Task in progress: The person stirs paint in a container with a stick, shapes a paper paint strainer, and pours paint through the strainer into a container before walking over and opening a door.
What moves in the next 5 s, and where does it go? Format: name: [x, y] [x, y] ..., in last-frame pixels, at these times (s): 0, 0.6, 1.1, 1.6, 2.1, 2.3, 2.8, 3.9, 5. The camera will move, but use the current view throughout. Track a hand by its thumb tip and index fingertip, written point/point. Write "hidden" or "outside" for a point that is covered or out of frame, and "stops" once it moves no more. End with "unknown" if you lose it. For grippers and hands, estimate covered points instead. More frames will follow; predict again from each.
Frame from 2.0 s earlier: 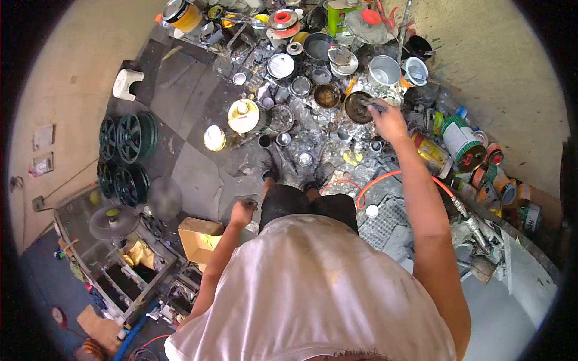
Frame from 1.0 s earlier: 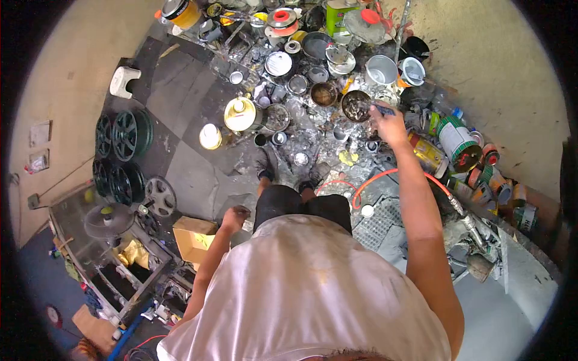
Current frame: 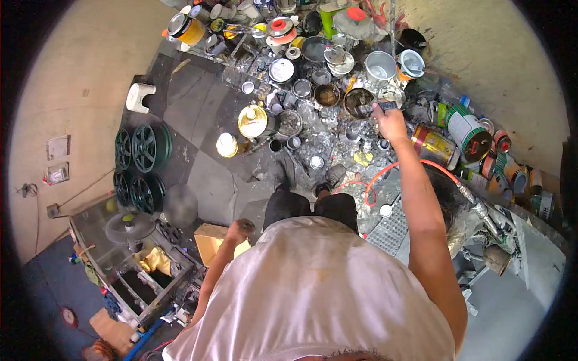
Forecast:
left hand: [253, 229]/[253, 227] [227, 225]/[225, 226] [194, 254]/[199, 256] [256, 290]/[256, 286] [172, 258]/[173, 257] [182, 264]/[184, 263] [168, 301]/[169, 300] [181, 305]/[179, 303] [181, 306]/[180, 305]
right hand: [374, 106]/[377, 105] [323, 162]/[340, 156] [242, 195]/[245, 194] [220, 179]/[225, 173] [166, 168]/[168, 170] [166, 184]/[168, 184] [154, 210]/[157, 208] [159, 219]/[162, 216] unknown

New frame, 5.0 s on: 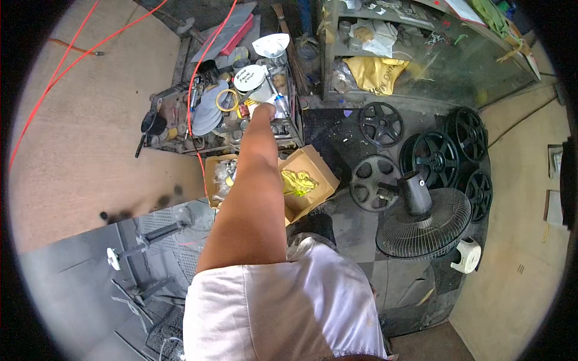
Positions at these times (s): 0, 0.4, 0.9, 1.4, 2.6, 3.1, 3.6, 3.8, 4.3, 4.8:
white paper paint strainer: hidden hidden hidden [316, 163] [272, 294] [208, 221] [193, 215] [198, 221] [201, 228] [203, 230]
stack of white strainer papers: [275, 108] [273, 108] [272, 109] [316, 162] [274, 287] [212, 217] [200, 210] [205, 216] [209, 222] [212, 223]
left hand: [271, 115]/[274, 116] [268, 114]/[270, 116] [264, 112]/[260, 113] [300, 175]/[305, 177] [264, 283]/[284, 284] [198, 208]/[217, 210] [184, 195]/[205, 195] [189, 201]/[211, 202] [194, 211]/[215, 211] [198, 213]/[217, 211]

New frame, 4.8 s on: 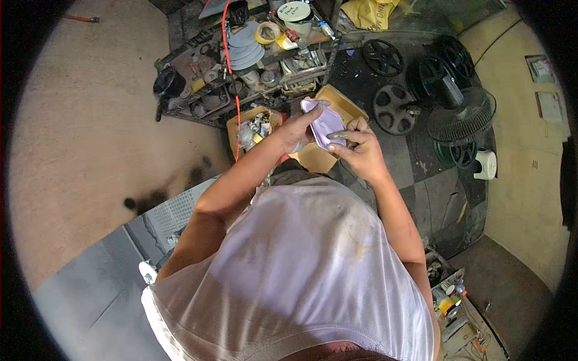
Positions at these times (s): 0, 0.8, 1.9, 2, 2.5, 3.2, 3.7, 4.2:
white paper paint strainer: [327, 125] [330, 125] [374, 137] [364, 150] [368, 208] [360, 321] [371, 285] [394, 266]
stack of white strainer papers: [323, 125] [326, 124] [253, 51] [250, 40] [250, 40] hidden hidden hidden
left hand: [318, 105]/[330, 105] [318, 100]/[335, 105] [245, 48]/[265, 62] [307, 85]/[309, 85] [372, 197]/[372, 199] [364, 314]/[367, 311] [372, 284]/[374, 280] [396, 267]/[398, 262]
right hand: [331, 150]/[334, 135] [334, 150]/[339, 133] [395, 147]/[392, 152] [381, 157]/[382, 160] [363, 230]/[365, 227] [347, 329]/[353, 327] [341, 339]/[334, 343] [346, 351]/[343, 347]

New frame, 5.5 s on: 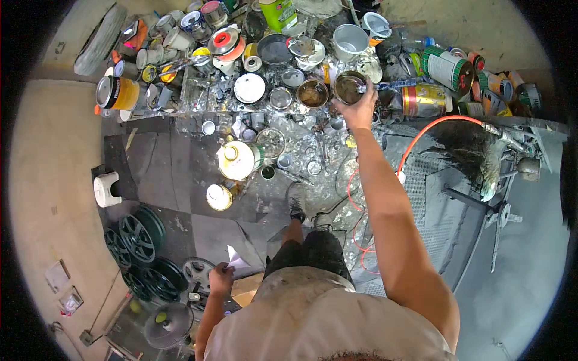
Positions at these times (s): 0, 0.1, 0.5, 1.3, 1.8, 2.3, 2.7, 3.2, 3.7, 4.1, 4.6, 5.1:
metal paint can with dark paint: [350, 88] [351, 86] [372, 105] [541, 241] [550, 222] [554, 199] [554, 195] [555, 198] [559, 208] [550, 202] [387, 98] [351, 80]
dark paint-stained stirring stick: [387, 86] [388, 82] [418, 97] hidden hidden hidden hidden hidden hidden hidden [442, 95] [397, 71]
white paper paint strainer: [237, 258] [236, 259] [239, 228] [549, 193] [544, 168] stops
left hand: [232, 269]/[229, 267] [232, 270]/[229, 268] [234, 248]/[233, 244] [553, 208]/[555, 206] [549, 177]/[549, 175] [549, 179]/[549, 175] [546, 183]/[547, 179] [545, 193]/[549, 186] [358, 259]/[362, 244] [268, 284]/[261, 279] [331, 308]/[323, 306] [368, 331]/[363, 330]
right hand: [335, 102]/[369, 78] [337, 100]/[371, 77] [359, 120]/[400, 95] [536, 259]/[556, 241] unknown

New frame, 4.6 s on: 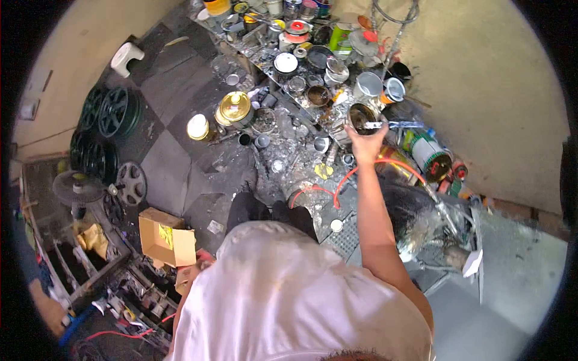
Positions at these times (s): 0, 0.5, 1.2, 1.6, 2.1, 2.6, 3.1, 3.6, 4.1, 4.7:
metal paint can with dark paint: [361, 120] [350, 107] [344, 108] stops
dark paint-stained stirring stick: [395, 125] [381, 113] hidden hidden [367, 103] [367, 103] hidden hidden hidden hidden
left hand: [212, 269]/[206, 263] [230, 313]/[225, 310] [151, 235]/[149, 231] [108, 188]/[109, 176] [123, 224]/[124, 224] [100, 118]/[102, 118] [99, 109]/[100, 109] [100, 64]/[101, 65] outside outside
right hand: [347, 126]/[381, 117] [335, 111]/[369, 109] [162, 117]/[135, 128] [134, 150]/[141, 152] [214, 134]/[216, 133] [166, 74]/[179, 76] [211, 3]/[226, 13] outside outside outside

